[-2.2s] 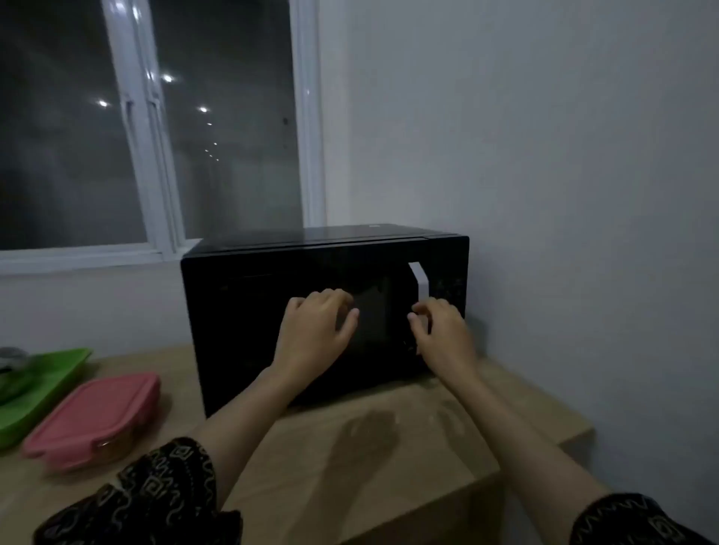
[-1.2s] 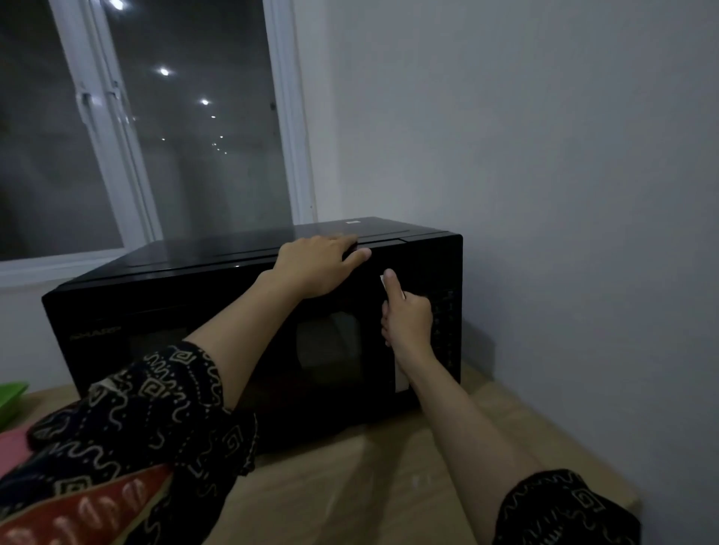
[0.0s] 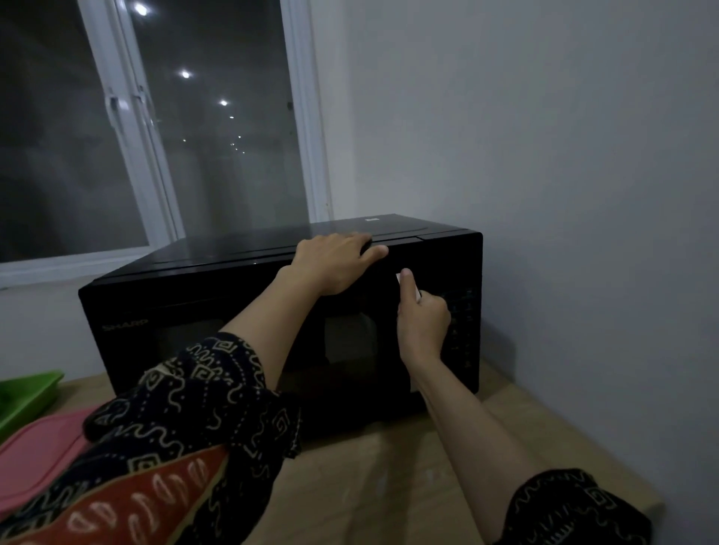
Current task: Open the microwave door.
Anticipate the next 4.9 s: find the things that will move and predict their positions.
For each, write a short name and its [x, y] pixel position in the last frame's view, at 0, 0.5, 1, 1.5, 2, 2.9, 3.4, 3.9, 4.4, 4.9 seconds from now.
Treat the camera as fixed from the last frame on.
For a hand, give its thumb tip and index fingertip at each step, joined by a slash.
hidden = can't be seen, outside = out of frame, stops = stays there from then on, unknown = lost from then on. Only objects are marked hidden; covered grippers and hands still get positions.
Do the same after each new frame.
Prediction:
black microwave door: [267, 352] [265, 351] [268, 346] [265, 348] [263, 348] [264, 348] [269, 350] [274, 347] [283, 380] [186, 502]
left hand: [385, 243]/[367, 243] [385, 243]/[368, 241] [394, 240]/[392, 229] [397, 249]/[390, 228] [396, 248]/[390, 227] [398, 249]/[392, 228] [402, 252]/[389, 230] [391, 266]/[372, 261] [406, 293]/[407, 255] [32, 543]/[178, 430]
right hand: [405, 269]/[396, 312] [406, 268]/[398, 310] [407, 265]/[405, 308] [414, 261]/[393, 295] [413, 263]/[394, 297] [411, 265]/[396, 298] [418, 268]/[406, 304] [417, 272]/[435, 262] [476, 305]/[455, 292] unknown

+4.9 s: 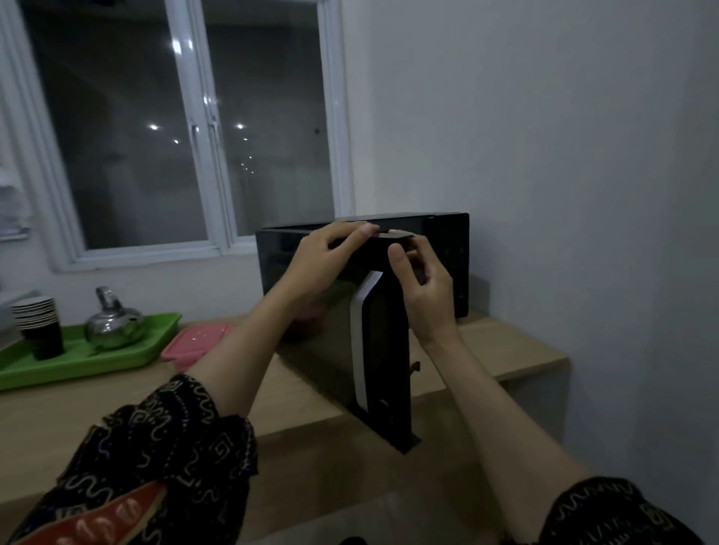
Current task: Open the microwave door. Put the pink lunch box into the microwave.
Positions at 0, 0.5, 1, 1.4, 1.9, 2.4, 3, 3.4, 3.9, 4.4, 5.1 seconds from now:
black microwave door: [324, 326] [264, 359] [275, 357] [204, 337] stops
pink-lidded glass lunch box: [197, 343] [197, 343] [197, 343] [197, 343] [197, 343] [197, 343] [218, 352] [197, 357] [83, 345] [6, 250] [417, 186]
left hand: [370, 229]/[380, 228] [157, 236]/[196, 253] [196, 248]/[227, 240] [135, 244]/[175, 250] outside [66, 329]/[75, 330] [190, 329]/[193, 333] [168, 336]/[176, 338] [42, 321]/[41, 320] outside [372, 157]/[371, 158]
right hand: [390, 247]/[384, 239] [168, 295]/[206, 244] [189, 291]/[223, 242] [73, 195]/[104, 177] outside [135, 305]/[148, 309] [216, 323]/[235, 326] [208, 327]/[222, 335] [101, 307]/[134, 315] [44, 205]/[68, 212] [425, 153]/[439, 165]

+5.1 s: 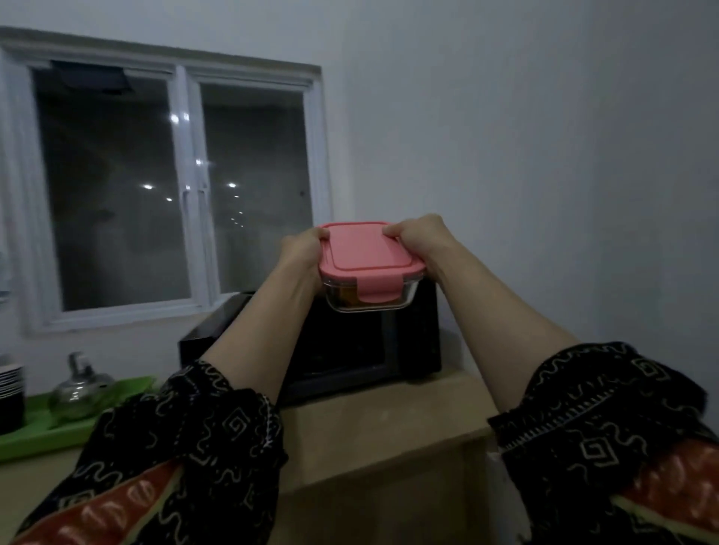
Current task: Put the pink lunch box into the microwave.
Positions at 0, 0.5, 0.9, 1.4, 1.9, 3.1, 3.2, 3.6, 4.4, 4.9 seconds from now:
pink-lidded glass lunch box: [370, 261] [396, 364] [377, 401] [368, 398] [366, 370] [325, 335] [322, 337] [319, 339] stops
left hand: [331, 237]/[330, 237] [364, 344]/[369, 346] [350, 383]/[352, 383] [344, 389]/[344, 389] [337, 363]/[329, 365] [302, 326]/[288, 334] [299, 327]/[286, 336] [289, 333]/[291, 341] [289, 339]/[290, 345] [288, 338]/[285, 348]
right hand: [376, 233]/[391, 240] [409, 343]/[410, 342] [390, 383]/[395, 376] [383, 385]/[384, 380] [380, 365]/[390, 361] [342, 330]/[350, 327] [338, 331]/[344, 329] [335, 332]/[338, 331] [334, 335]/[338, 335] [334, 330]/[343, 332]

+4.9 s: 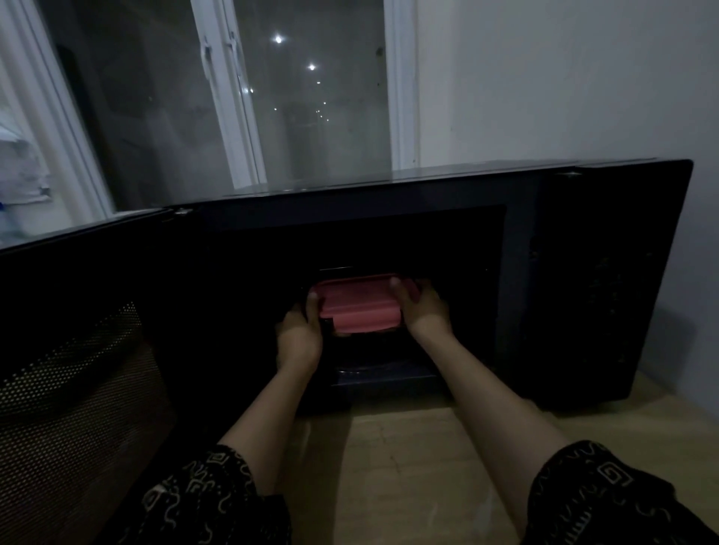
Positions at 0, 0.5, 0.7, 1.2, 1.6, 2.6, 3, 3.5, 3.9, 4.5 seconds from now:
pink-lidded glass lunch box: [362, 303] [363, 303] [361, 301] [362, 302] [363, 300] [365, 298] [364, 298] [362, 299] [381, 331] [381, 331]
left hand: [308, 292]/[307, 303] [344, 322]/[323, 295] [341, 317]/[321, 292] [341, 321]/[320, 298] [342, 317]/[315, 290] [342, 312]/[315, 288] [340, 311]/[309, 286] [339, 309]/[295, 285] [317, 340]/[289, 320] unknown
right hand: [395, 280]/[414, 280] [384, 319]/[396, 292] [387, 315]/[395, 290] [386, 318]/[393, 291] [383, 317]/[391, 291] [388, 311]/[400, 281] [392, 311]/[398, 283] [392, 310]/[399, 278] [406, 321]/[412, 288] [528, 355]/[508, 277]

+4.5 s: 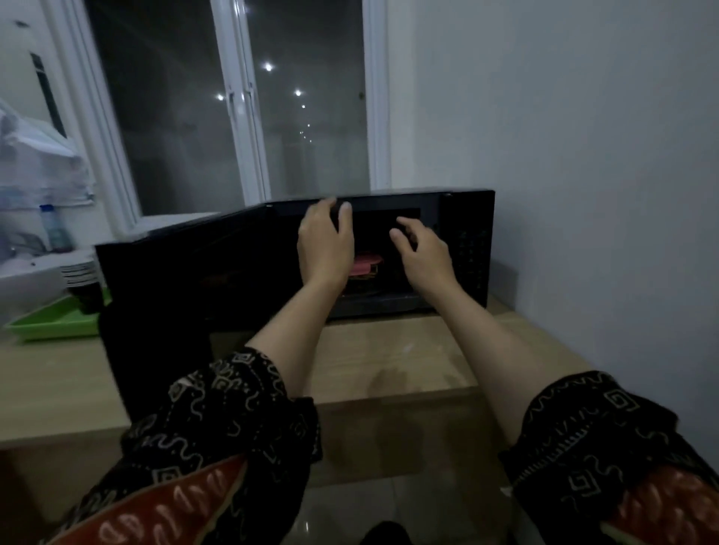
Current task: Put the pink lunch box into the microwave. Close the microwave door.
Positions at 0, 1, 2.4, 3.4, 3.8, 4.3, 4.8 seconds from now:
black microwave door: [197, 303] [281, 319] [348, 287] [338, 290] stops
left hand: [343, 201]/[333, 195] [133, 238]/[168, 227] [391, 216]/[394, 197] [426, 196]/[402, 205] [426, 197]/[404, 200] [425, 197]/[404, 195] [415, 195]/[396, 207]
right hand: [392, 231]/[396, 221] [161, 253]/[179, 227] [431, 225]/[462, 204] [440, 186]/[437, 199] [439, 186]/[437, 198] [437, 186]/[440, 195] [434, 195]/[435, 191]

